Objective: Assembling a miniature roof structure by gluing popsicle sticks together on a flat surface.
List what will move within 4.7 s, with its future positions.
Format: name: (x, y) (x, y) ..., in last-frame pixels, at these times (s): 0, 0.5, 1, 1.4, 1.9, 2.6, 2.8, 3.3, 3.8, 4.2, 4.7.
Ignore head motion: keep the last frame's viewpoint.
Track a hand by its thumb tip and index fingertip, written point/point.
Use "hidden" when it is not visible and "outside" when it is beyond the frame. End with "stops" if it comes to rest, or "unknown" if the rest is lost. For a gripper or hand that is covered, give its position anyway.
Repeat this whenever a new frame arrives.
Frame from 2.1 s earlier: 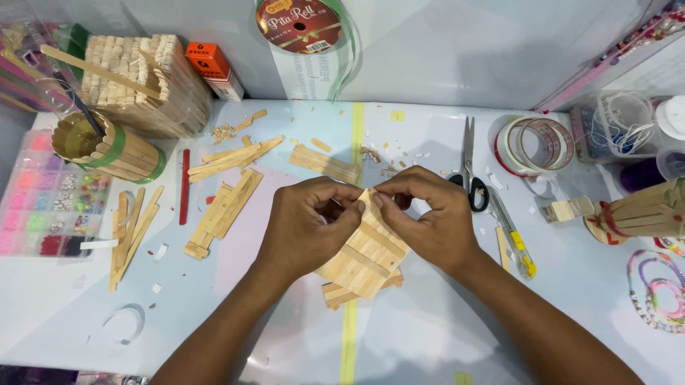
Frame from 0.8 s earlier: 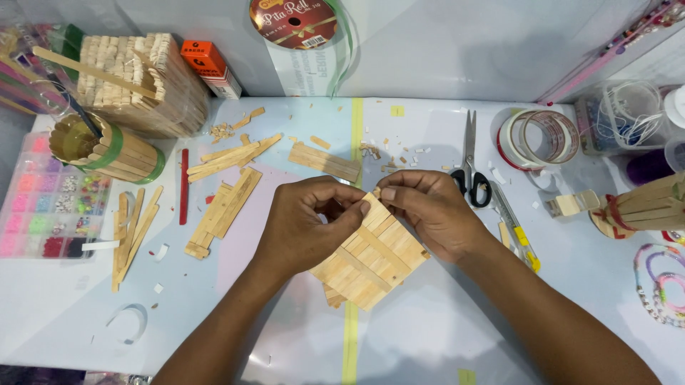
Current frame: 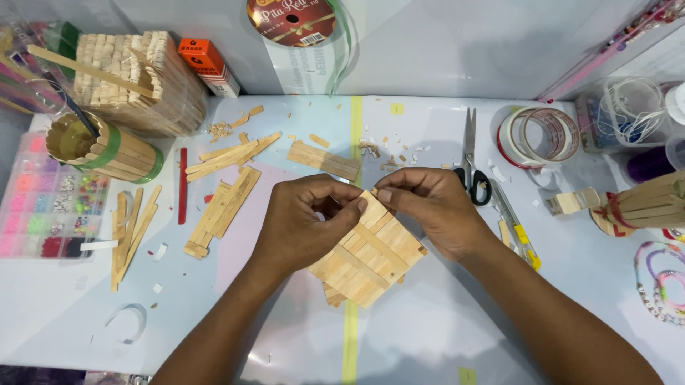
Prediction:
left hand: (364, 205)/(365, 197) (361, 204)/(362, 196) (361, 200)/(361, 194) (360, 202)/(360, 195) (355, 192)/(365, 191) (355, 192)/(365, 189) (363, 210)/(364, 194) (365, 213)/(367, 200) (365, 216)/(362, 204) (365, 212)/(360, 192) (362, 207)/(363, 193)
right hand: (381, 194)/(373, 191) (378, 198)/(373, 193) (372, 199)/(373, 190) (371, 198)/(371, 191) (373, 195)/(372, 189) (375, 196)/(369, 190) (371, 199)/(369, 191) (375, 204)/(366, 196) (372, 210)/(367, 197) (375, 205)/(377, 189) (373, 197)/(376, 192)

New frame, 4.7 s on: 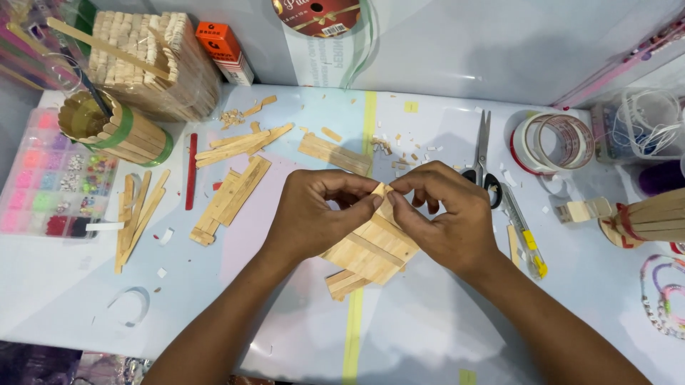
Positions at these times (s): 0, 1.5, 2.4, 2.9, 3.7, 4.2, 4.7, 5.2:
square popsicle stick panel: (377, 236) (375, 246) (383, 228) (384, 228) (383, 227) (384, 225) (391, 226) (394, 229)
left hand: (377, 203)/(378, 188) (371, 206)/(378, 192) (384, 195)/(383, 179) (383, 193)/(385, 180) (383, 195)/(384, 179) (382, 192)/(383, 176) (379, 193)/(379, 176) (390, 197)/(390, 178)
right hand: (389, 194)/(392, 189) (395, 189)/(386, 190) (393, 191)/(393, 184) (396, 188)/(398, 185) (394, 187)/(396, 185) (395, 185)/(397, 179) (399, 192)/(400, 173) (404, 198)/(397, 184)

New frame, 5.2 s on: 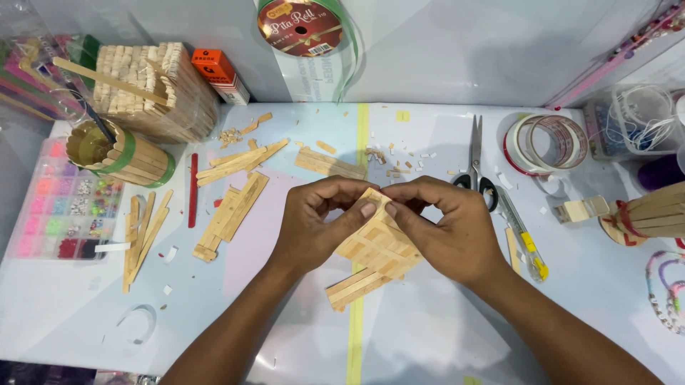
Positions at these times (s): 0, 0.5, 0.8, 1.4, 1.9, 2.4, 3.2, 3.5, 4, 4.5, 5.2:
square popsicle stick panel: (383, 236) (383, 237) (382, 239) (386, 221) (385, 219) (390, 222) (390, 197) (390, 201) (398, 219) (340, 173) (373, 208)
narrow popsicle stick panel: (364, 283) (364, 283) (364, 283) (364, 283) (364, 283) (364, 283) (364, 283) (364, 283) (364, 283) (365, 284) (493, 227)
left hand: (377, 206)/(378, 187) (373, 205)/(374, 197) (374, 206)/(373, 201) (378, 224)/(378, 188) (383, 223)/(380, 192) (378, 215)/(377, 205) (349, 188)/(348, 192) (355, 196)/(351, 191) (375, 208)/(374, 187) (316, 157)/(312, 140) (357, 184)/(361, 171)
right hand: (392, 206)/(384, 193) (389, 209)/(379, 199) (389, 213)/(378, 201) (396, 205)/(381, 198) (394, 209)/(380, 205) (387, 217)/(377, 213) (433, 213)/(433, 194) (434, 219)/(438, 203) (451, 199)/(447, 191) (384, 297)/(371, 263) (507, 228)/(509, 219)

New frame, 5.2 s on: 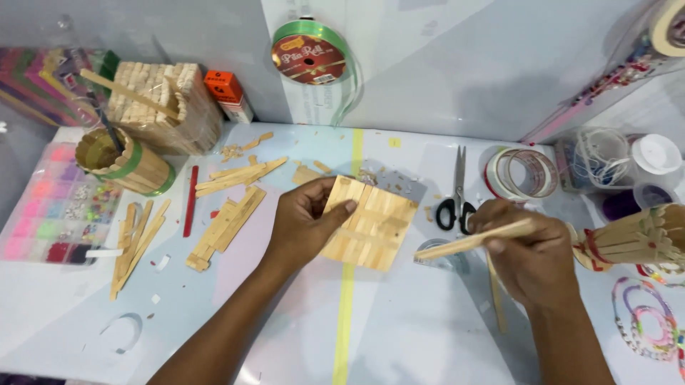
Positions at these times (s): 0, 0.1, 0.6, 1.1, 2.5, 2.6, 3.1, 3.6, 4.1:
square popsicle stick panel: (367, 224) (375, 233) (390, 251) (391, 253) (396, 261) (396, 261) (389, 263) stops
narrow popsicle stick panel: (474, 241) (494, 220) (485, 221) (464, 224) (439, 242) (438, 242) (432, 245) (429, 245) (426, 244)
left hand: (353, 200)/(357, 189) (362, 210)/(366, 193) (382, 232)/(384, 213) (387, 236)/(390, 216) (399, 243)/(401, 221) (399, 244)/(402, 221) (388, 227)/(393, 226) stops
right hand: (487, 244)/(489, 236) (509, 215)/(504, 207) (471, 214)/(474, 221) (452, 222)/(455, 227) (413, 232)/(413, 227) (414, 232)/(412, 227) (408, 234)/(406, 230) (403, 234)/(406, 233) (402, 233)/(405, 233)

